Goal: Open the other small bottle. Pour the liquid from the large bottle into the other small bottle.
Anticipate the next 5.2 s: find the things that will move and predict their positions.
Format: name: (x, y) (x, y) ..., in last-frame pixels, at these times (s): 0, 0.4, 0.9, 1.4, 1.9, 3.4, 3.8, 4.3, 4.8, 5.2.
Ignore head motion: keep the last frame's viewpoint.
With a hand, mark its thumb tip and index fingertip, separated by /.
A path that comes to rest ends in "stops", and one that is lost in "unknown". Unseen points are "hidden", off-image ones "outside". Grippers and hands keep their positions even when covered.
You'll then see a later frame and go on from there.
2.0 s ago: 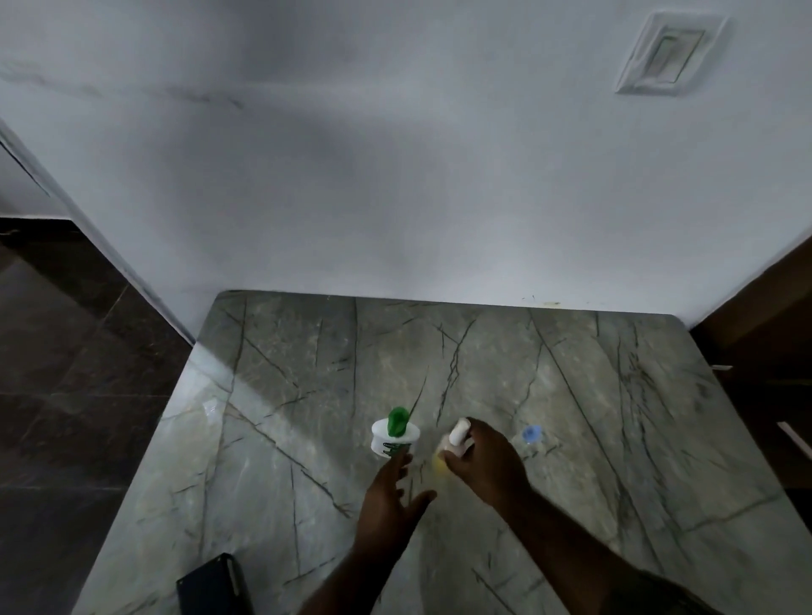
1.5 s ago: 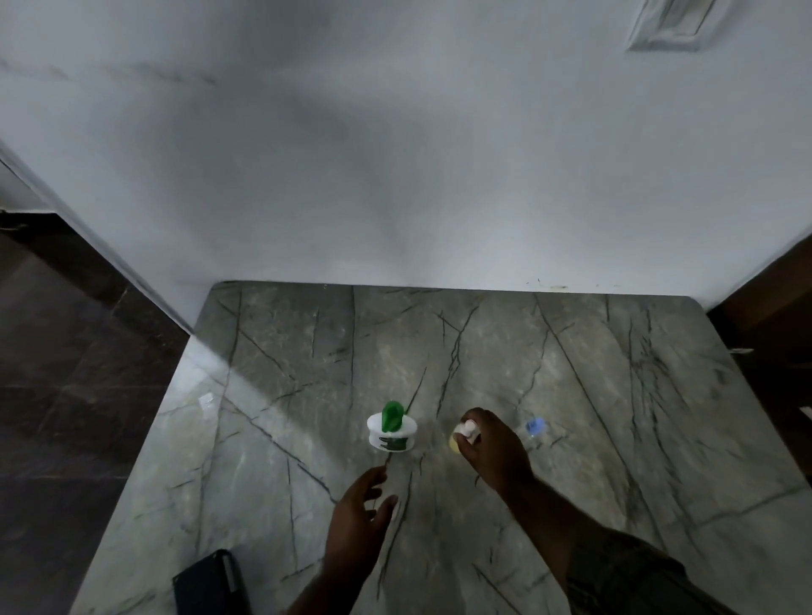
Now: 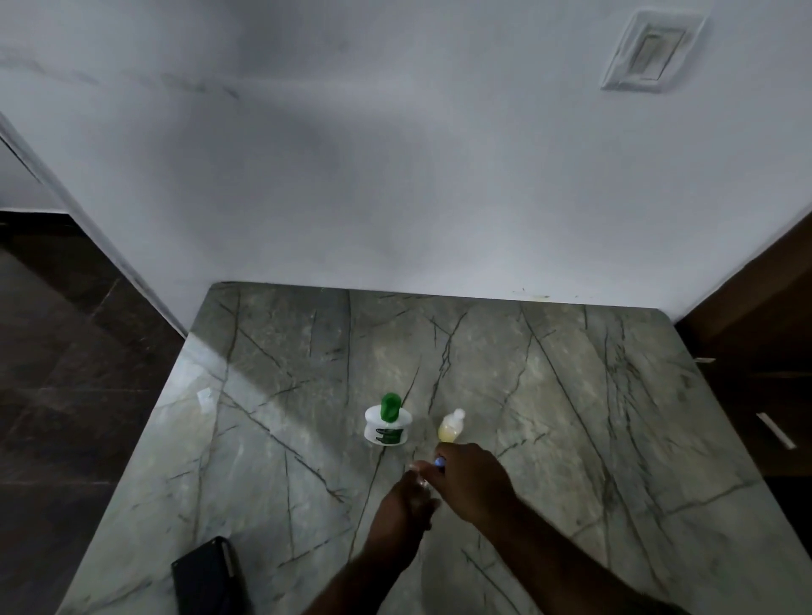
small clear spray bottle: (426, 483) (418, 486) (413, 491) (403, 506) (395, 504) (378, 445) (379, 441) (375, 458) (377, 443) (378, 441)
blue spray cap with tube: (439, 463) (422, 463) (418, 471) (415, 479) (423, 477) hidden hidden hidden hidden hidden
left hand: (431, 489)/(437, 489) (423, 499)/(423, 496) (420, 503)/(414, 499) (415, 523)/(411, 516) (398, 512)/(392, 508) (390, 453)/(389, 457) (393, 447)/(392, 459) (387, 462)/(387, 477) (388, 445)/(390, 458) (387, 443)/(393, 451)
right hand: (415, 462)/(439, 475) (413, 462)/(421, 463) (407, 450)/(436, 472) (399, 492)/(412, 489) (414, 487)/(415, 484) (383, 401)/(380, 397) stops

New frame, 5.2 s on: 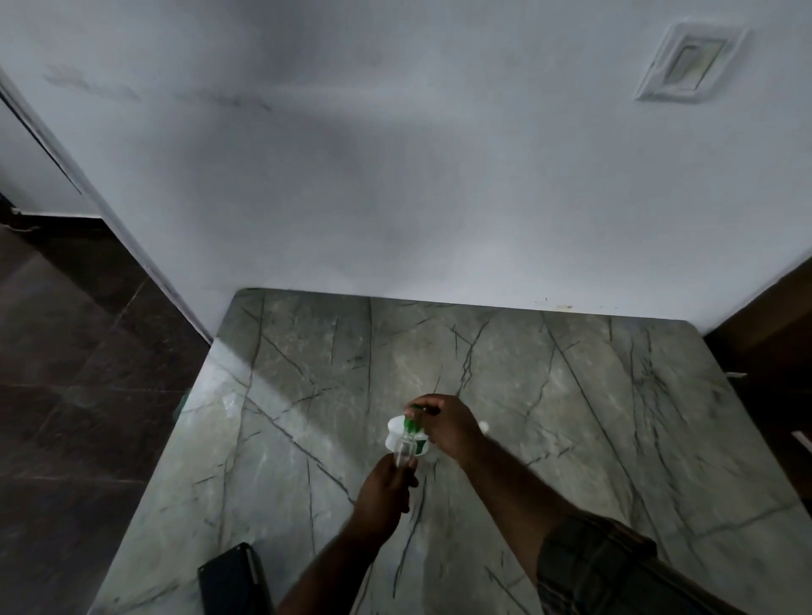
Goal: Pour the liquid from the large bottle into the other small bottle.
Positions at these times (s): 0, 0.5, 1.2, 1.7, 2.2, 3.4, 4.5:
right hand: (408, 413)/(406, 409) (406, 409)/(416, 407) stops

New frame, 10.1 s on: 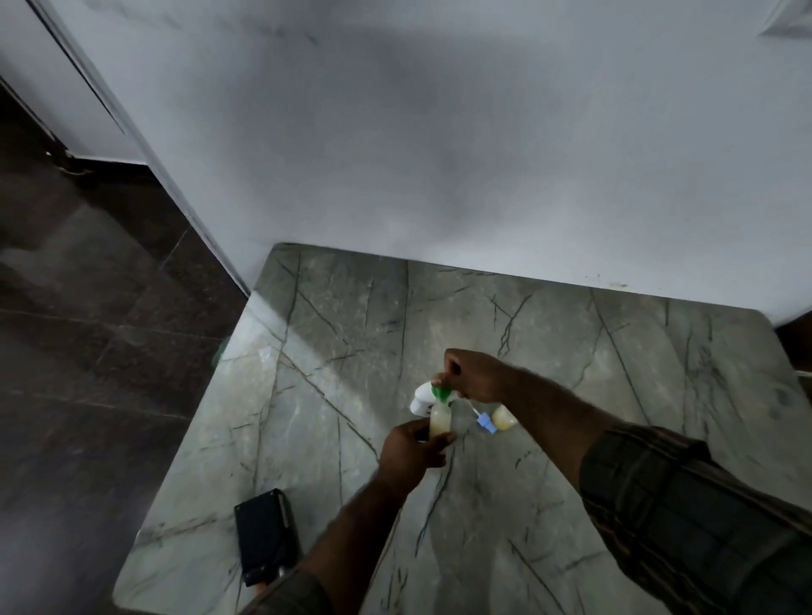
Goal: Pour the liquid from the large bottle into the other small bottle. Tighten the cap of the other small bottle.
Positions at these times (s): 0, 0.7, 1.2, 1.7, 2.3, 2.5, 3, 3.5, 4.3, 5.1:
small clear spray bottle: (440, 420) (439, 416) (441, 415) (440, 413) (440, 413) (441, 410) (441, 411) (441, 407) (434, 413) (431, 443)
blue spray cap with tube: (486, 422) (486, 422) (486, 422) (486, 422) (486, 422) (486, 422) (486, 422) (486, 422) (468, 420) (495, 460)
left hand: (454, 435)/(448, 430) (453, 431)/(447, 423) (454, 430)/(446, 426) (454, 430)/(448, 417) (454, 429)/(446, 421) (454, 428)/(446, 418) (453, 430)/(445, 417) (454, 426)/(445, 414) (448, 429)/(439, 418) (445, 462)/(435, 446)
right hand: (431, 379)/(449, 378) (431, 376)/(451, 377) (430, 375)/(450, 376) (430, 374)/(449, 370) (432, 374)/(452, 373) (431, 372)/(452, 369) (431, 374)/(452, 370) (449, 351)/(463, 372) (470, 426)/(469, 414) (489, 468)/(485, 449)

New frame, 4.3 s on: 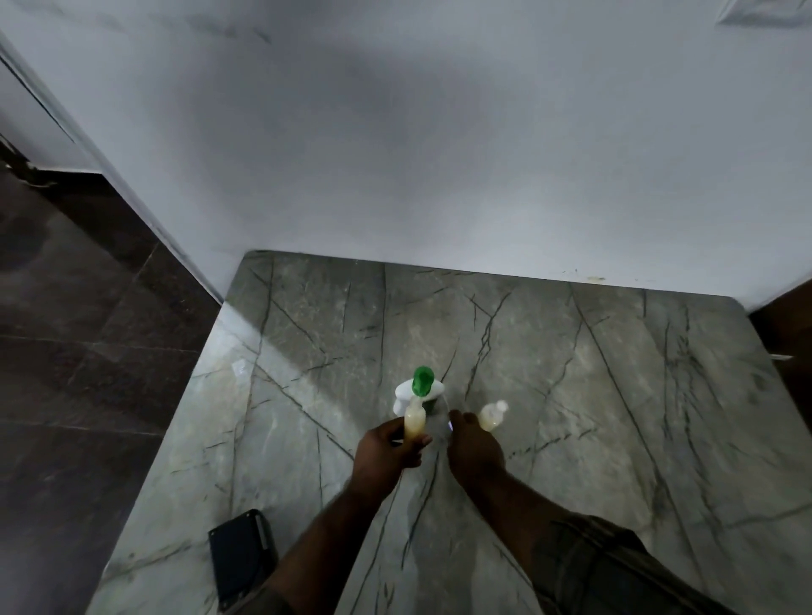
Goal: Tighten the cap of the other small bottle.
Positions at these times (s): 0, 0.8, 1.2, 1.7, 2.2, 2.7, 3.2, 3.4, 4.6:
small clear spray bottle: (414, 421) (412, 452) (423, 457) (430, 463) (434, 473) (436, 478) (432, 491) (435, 486) (433, 483)
blue spray cap with tube: (450, 425) (477, 467) (485, 422) (458, 440) (446, 452) (449, 457) (446, 467) (443, 477) (441, 478)
left hand: (429, 437)/(420, 426) (427, 472)/(417, 455) (437, 477)/(426, 459) (444, 483)/(432, 459) (449, 492)/(439, 469) (446, 501)/(441, 478) (440, 507)/(443, 486) (442, 499)/(442, 478) (443, 498)/(446, 474)
right hand: (452, 431)/(451, 418) (471, 475)/(467, 456) (489, 427)/(470, 407) (462, 438)/(444, 426) (440, 460)/(434, 454) (439, 468)/(442, 463) (441, 472)/(453, 479) (437, 456)/(448, 473) (450, 487)/(438, 454)

